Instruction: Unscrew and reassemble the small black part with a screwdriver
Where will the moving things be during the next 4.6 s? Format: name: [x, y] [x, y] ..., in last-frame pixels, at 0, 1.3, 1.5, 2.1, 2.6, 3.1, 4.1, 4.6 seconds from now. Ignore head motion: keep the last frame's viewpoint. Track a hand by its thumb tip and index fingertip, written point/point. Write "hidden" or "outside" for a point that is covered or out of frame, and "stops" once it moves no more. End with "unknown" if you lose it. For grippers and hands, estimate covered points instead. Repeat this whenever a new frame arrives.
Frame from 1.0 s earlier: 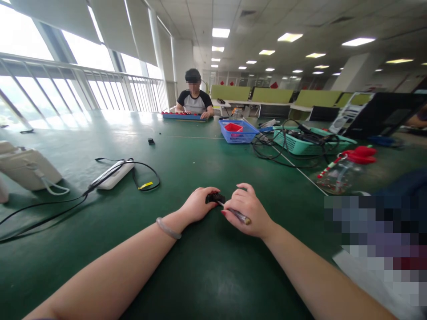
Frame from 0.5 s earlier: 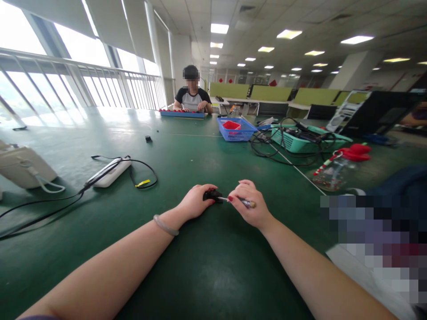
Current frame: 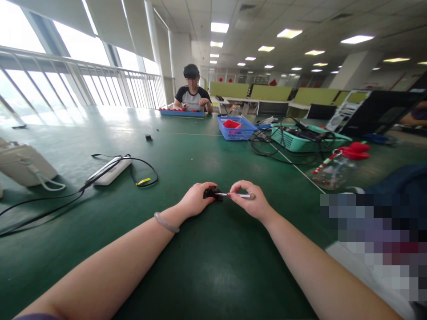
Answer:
silver precision screwdriver: [236, 196] [240, 188] [239, 188] [240, 190] [241, 185] [241, 190] [231, 202] [238, 194]
right hand: [229, 194]/[231, 194] [243, 176]/[238, 189] [238, 180]/[235, 189] [243, 177]/[238, 190] [247, 173]/[241, 183] [237, 181]/[237, 193] [222, 199]/[224, 206] [231, 187]/[231, 198]

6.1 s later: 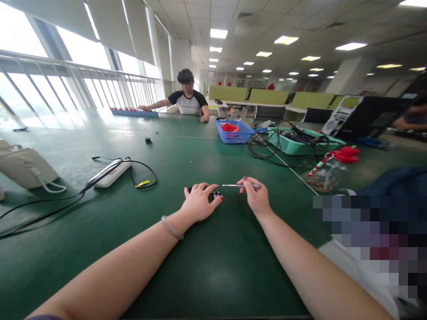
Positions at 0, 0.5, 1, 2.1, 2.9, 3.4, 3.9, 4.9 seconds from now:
black plastic housing: [211, 196] [217, 212] [126, 211] [107, 207] [107, 206] [108, 211] [108, 211] [106, 208]
thin black plastic frame: hidden hidden hidden hidden hidden [90, 210] [95, 208] [107, 203]
left hand: [221, 198]/[219, 187] [221, 218]/[222, 213] [137, 212]/[137, 205] unknown

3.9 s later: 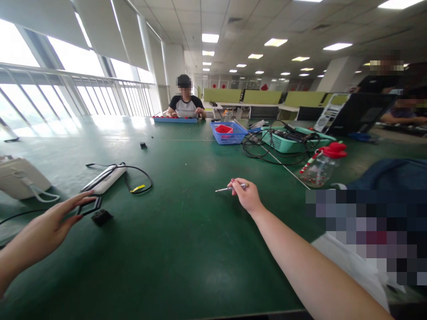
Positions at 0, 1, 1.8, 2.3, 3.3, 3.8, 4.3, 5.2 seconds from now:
silver precision screwdriver: [232, 188] [231, 189] [230, 189] [234, 188] [220, 202] [216, 213] [218, 208] [222, 205]
black plastic housing: [101, 218] [100, 215] [126, 210] [206, 197] stops
thin black plastic frame: [89, 215] [101, 209] [128, 208] hidden hidden hidden hidden hidden
right hand: [232, 180]/[228, 188] [232, 180]/[228, 189] [231, 181]/[227, 188] [230, 181]/[230, 192] [214, 201]/[215, 206] [209, 211]/[211, 214] [211, 208]/[212, 211] [214, 204]/[215, 207]

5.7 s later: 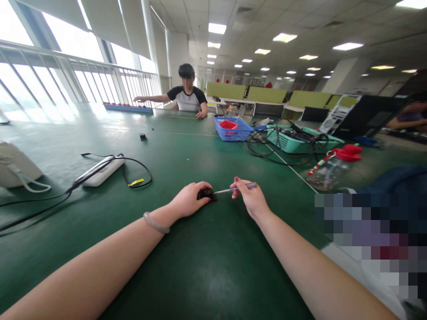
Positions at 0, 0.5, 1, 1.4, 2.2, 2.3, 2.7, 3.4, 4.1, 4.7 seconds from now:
silver precision screwdriver: [236, 188] [234, 187] [234, 187] [232, 187] [243, 185] [242, 184] [226, 189] [232, 189] [228, 192] [247, 184]
thin black plastic frame: hidden [210, 199] [212, 204] [212, 202] hidden hidden hidden hidden hidden [200, 182]
left hand: [210, 199]/[212, 190] [210, 201]/[214, 191] [213, 206]/[219, 195] [213, 205]/[215, 194] [211, 200]/[212, 191] [210, 201]/[213, 191] [209, 203]/[214, 192] [209, 204]/[214, 190] [211, 204]/[215, 191] [200, 186]/[205, 173]
right hand: [235, 178]/[231, 188] [234, 179]/[235, 182] [233, 180]/[237, 184] [234, 182]/[240, 177] [244, 178]/[252, 165] [242, 181]/[250, 165] [227, 193]/[222, 181] [233, 190]/[233, 180] [228, 194]/[223, 186] [249, 186]/[259, 170]

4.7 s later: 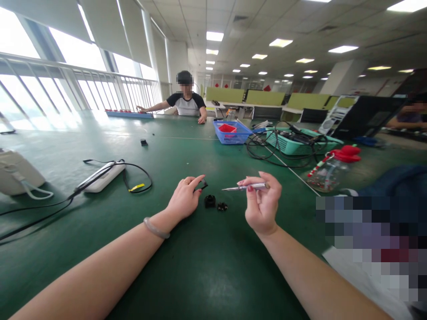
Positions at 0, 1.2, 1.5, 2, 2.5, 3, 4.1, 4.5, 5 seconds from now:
silver precision screwdriver: [245, 188] [241, 192] [236, 195] [236, 196] stops
black plastic housing: [210, 202] [203, 213] [154, 230] [95, 217] [95, 216] [96, 217] [96, 214] [96, 213] [100, 215]
small black insert with metal contacts: [222, 207] [210, 216] [162, 230] [104, 215] [104, 215] hidden hidden hidden hidden
thin black plastic frame: [199, 186] hidden hidden [87, 203] [85, 214] hidden [94, 211] hidden hidden
left hand: [200, 190]/[205, 177] [210, 220]/[215, 211] [161, 233]/[170, 221] [88, 205]/[93, 198] [86, 216]/[96, 203] [92, 213]/[98, 204] [90, 221]/[101, 203] [89, 220]/[101, 202] [93, 220]/[103, 204]
right hand: [247, 189]/[257, 173] [242, 185]/[245, 174] [238, 188]/[239, 177] [237, 188]/[238, 177] stops

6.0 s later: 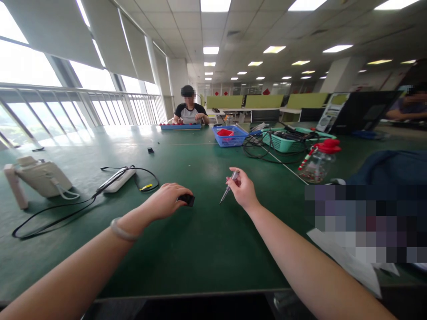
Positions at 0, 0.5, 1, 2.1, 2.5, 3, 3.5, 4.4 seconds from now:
silver precision screwdriver: [229, 187] [228, 184] [223, 183] [215, 204] [222, 195] [223, 191] [225, 191] [215, 206]
black plastic housing: [187, 199] [213, 195] [211, 192] stops
left hand: [187, 202]/[193, 196] [214, 199]/[217, 187] [211, 196]/[214, 185] stops
right hand: [227, 178]/[229, 170] [225, 179]/[226, 181] [220, 182]/[220, 185] [208, 203]/[211, 206] [214, 190]/[216, 195] [216, 188]/[216, 192] [216, 189]/[218, 196] [206, 215]/[214, 211]

